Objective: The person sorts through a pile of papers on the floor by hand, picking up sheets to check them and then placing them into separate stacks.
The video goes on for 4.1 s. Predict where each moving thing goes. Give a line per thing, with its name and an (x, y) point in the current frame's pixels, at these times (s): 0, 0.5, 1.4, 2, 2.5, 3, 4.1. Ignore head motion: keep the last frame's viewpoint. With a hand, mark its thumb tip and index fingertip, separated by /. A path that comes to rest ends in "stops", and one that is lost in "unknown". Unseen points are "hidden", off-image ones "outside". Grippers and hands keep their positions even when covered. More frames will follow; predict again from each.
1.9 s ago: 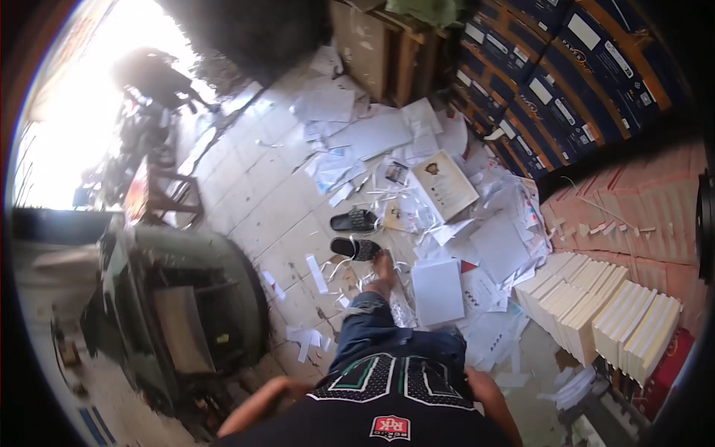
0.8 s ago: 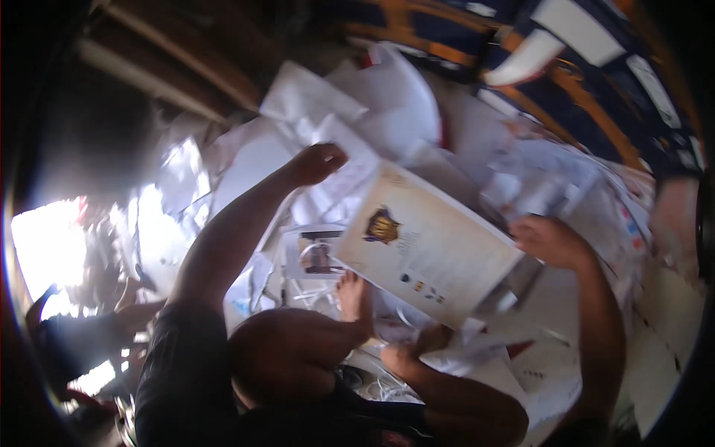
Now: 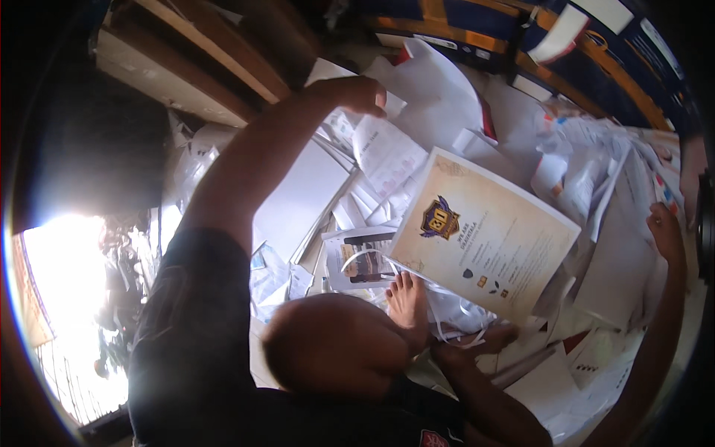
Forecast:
blank white paper sheet: (614, 263) (614, 263) (614, 263) (616, 270) (519, 391) (470, 401) outside
left hand: (381, 115)/(379, 103) (386, 134)/(388, 114) (463, 175)/(435, 141) (416, 167)/(390, 142) (500, 256)/(504, 264) (410, 389)/(438, 370) (407, 445)/(434, 446)
right hand: (653, 216)/(654, 206) (662, 311)/(667, 300) (612, 380)/(617, 373) (589, 306)/(591, 298) outside (618, 416)/(647, 389) outside

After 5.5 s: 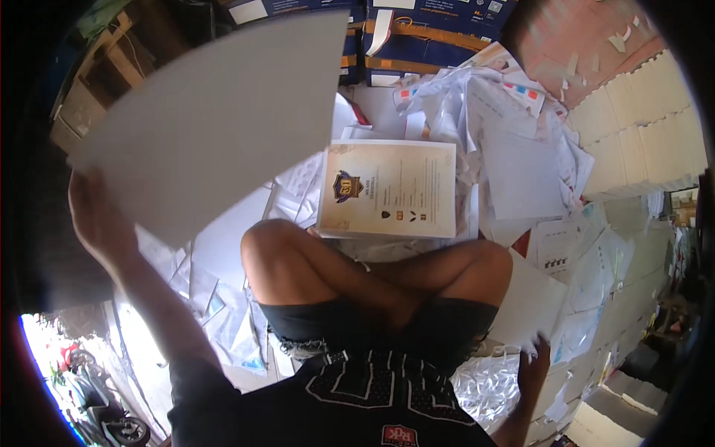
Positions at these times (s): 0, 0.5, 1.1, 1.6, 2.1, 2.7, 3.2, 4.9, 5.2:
blank white paper sheet: (218, 129) (212, 170) (202, 148) (400, 252) (407, 147) (387, 174) stops
left hand: (96, 164)/(91, 154) (94, 227)/(85, 219) (179, 176)/(157, 157) (384, 312)/(388, 319) (337, 153)/(339, 142) (330, 173)/(333, 164) (331, 174)/(334, 167) (337, 193)/(330, 167) (337, 197)/(325, 168)
right hand: (520, 347)/(529, 328) (387, 241)/(388, 230) (416, 216)/(401, 220) (551, 232)/(541, 223) (476, 202)/(476, 189) (443, 215)/(447, 201) (441, 218)/(445, 203) (436, 232)/(456, 198) (435, 231)/(455, 195)

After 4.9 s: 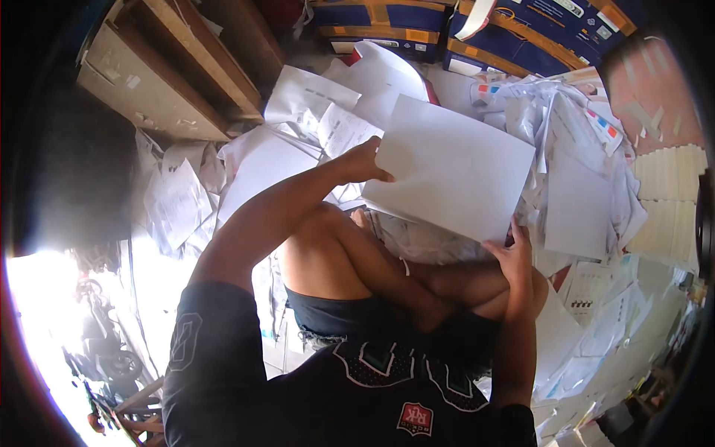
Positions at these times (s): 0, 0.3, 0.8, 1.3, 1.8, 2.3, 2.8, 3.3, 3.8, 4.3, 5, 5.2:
printed booklet with crest and logos: hidden hidden (477, 150) (491, 171) stops
blank white paper sheet: (263, 170) (263, 170) (260, 194) (212, 161) (424, 391) (477, 440) (432, 424) (389, 296) (102, 183) (471, 140) (475, 161) (474, 162)
left hand: (390, 177)/(385, 145) (389, 182)/(380, 145) (300, 207)/(282, 187) (174, 199)/(170, 189) (469, 209)/(503, 173) (478, 323)/(511, 274) (440, 327)/(479, 289) (339, 254)/(351, 219) (56, 281)/(48, 271) (327, 171)/(340, 167) (398, 199)/(399, 162) (396, 199)/(400, 162)
right hand: (484, 242)/(513, 211) (484, 241)/(513, 208) (496, 225)/(503, 219) (447, 234)/(451, 227) (488, 223)/(490, 196) (538, 295)/(568, 280) (483, 302)/(505, 283) (444, 178)/(442, 163) (444, 133)/(474, 103) (574, 165)/(558, 142) (527, 197)/(527, 181) (527, 197)/(527, 181)

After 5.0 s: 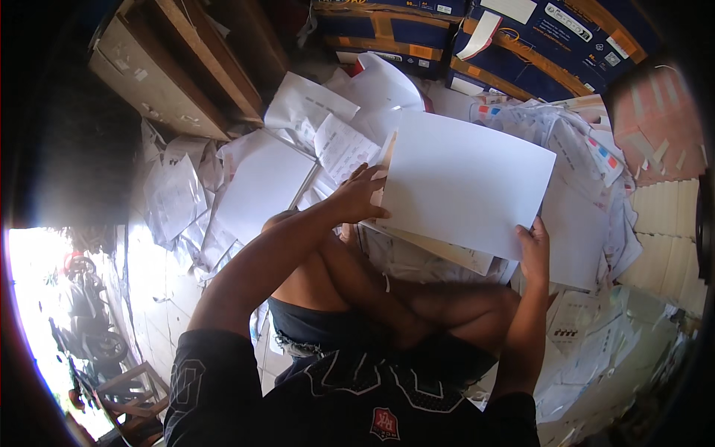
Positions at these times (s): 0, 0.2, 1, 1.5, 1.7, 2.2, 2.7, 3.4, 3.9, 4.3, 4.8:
blank white paper sheet: (467, 184) (465, 185) (464, 186) (461, 186) (461, 186) (456, 186) (452, 181) (570, 372) (540, 369) stops
blank white paper sheet: (574, 240) (574, 240) (574, 240) (574, 240) (574, 240) (574, 240) (574, 240) (574, 240) (574, 240) (609, 259) (441, 320)
left hand: (386, 215)/(392, 178) (385, 215)/(392, 178) (383, 217)/(390, 180) (381, 215)/(383, 178) (381, 217)/(384, 179) (378, 214)/(385, 173) (372, 209)/(381, 169) (341, 169)/(350, 134) (329, 168)/(337, 135) (298, 190)/(299, 149) (385, 343)/(407, 321)
right hand: (518, 224)/(520, 208) (518, 224)/(520, 207) (518, 223)/(520, 206) (515, 222)/(517, 204) (515, 224)/(517, 205) (511, 226)/(526, 208) (502, 223)/(520, 217) (550, 407)/(562, 398) (562, 288)/(558, 296) (603, 303)/(609, 300) (520, 323)/(525, 302)

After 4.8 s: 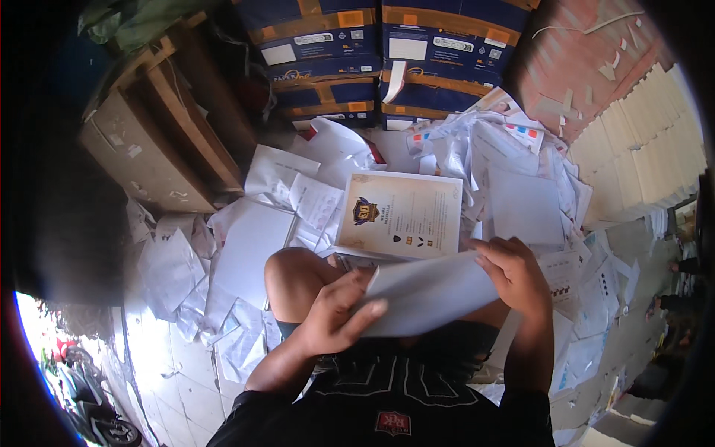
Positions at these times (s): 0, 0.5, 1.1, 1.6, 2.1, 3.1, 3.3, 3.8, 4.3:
blank white paper sheet: (425, 294) (365, 329) (370, 330) (292, 246) (401, 186) (391, 215) stops
left hand: (378, 290)/(388, 272) (378, 303)/(380, 271) (374, 301)/(381, 273) (212, 233)/(204, 228) (321, 190)/(329, 177) (342, 211)/(345, 206) (343, 209)/(345, 205) (349, 219)/(340, 195) (349, 218)/(342, 193)
right hand: (479, 259)/(472, 239) (384, 273)/(391, 252) (383, 277)/(392, 251) (569, 270)/(589, 260) (473, 226)/(473, 209) (450, 247)/(451, 237) (450, 248)/(452, 238) (442, 265)/(457, 236) (442, 264)/(457, 236)

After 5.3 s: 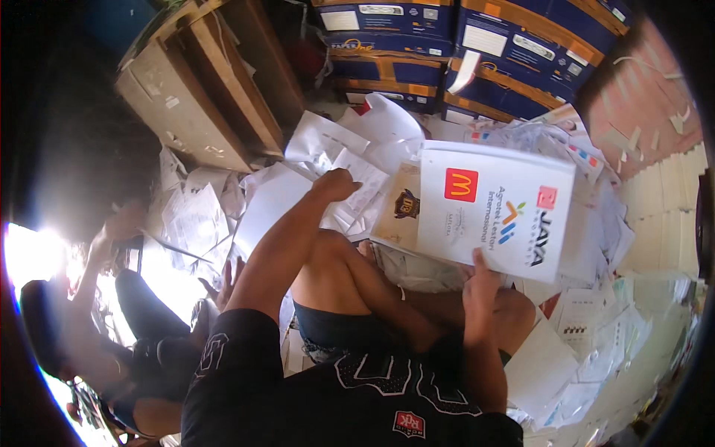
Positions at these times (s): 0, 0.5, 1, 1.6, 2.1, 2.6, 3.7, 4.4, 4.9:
printed booklet with crest and logos: (494, 209) (461, 218) hidden hidden hidden hidden hidden hidden hidden
printed booklet with crest and logos: (494, 209) (472, 218) (472, 218) (472, 218) (472, 218) (472, 218) (472, 218) hidden hidden
blank white paper sheet: (271, 203) (275, 200) (329, 242) (493, 330) (487, 368) (474, 364) (349, 171) (467, 210) (462, 215)
thin white backing strip: hidden hidden hidden hidden hidden (476, 295) (472, 81) hidden hidden
left hand: (360, 186)/(347, 181) (321, 204)/(314, 200) (193, 166)/(214, 157) (464, 257)/(480, 239) (456, 313)/(473, 288) (447, 314)/(474, 295) (246, 223)/(249, 209) (397, 231)/(399, 202) (394, 239)/(401, 201)
right hand: (477, 250)/(478, 244) (466, 274)/(465, 279) (547, 217)/(553, 195) (533, 271)/(541, 255) (482, 292)/(500, 279) (474, 302)/(492, 285) (475, 99)/(477, 88) (514, 244)/(522, 223) unknown

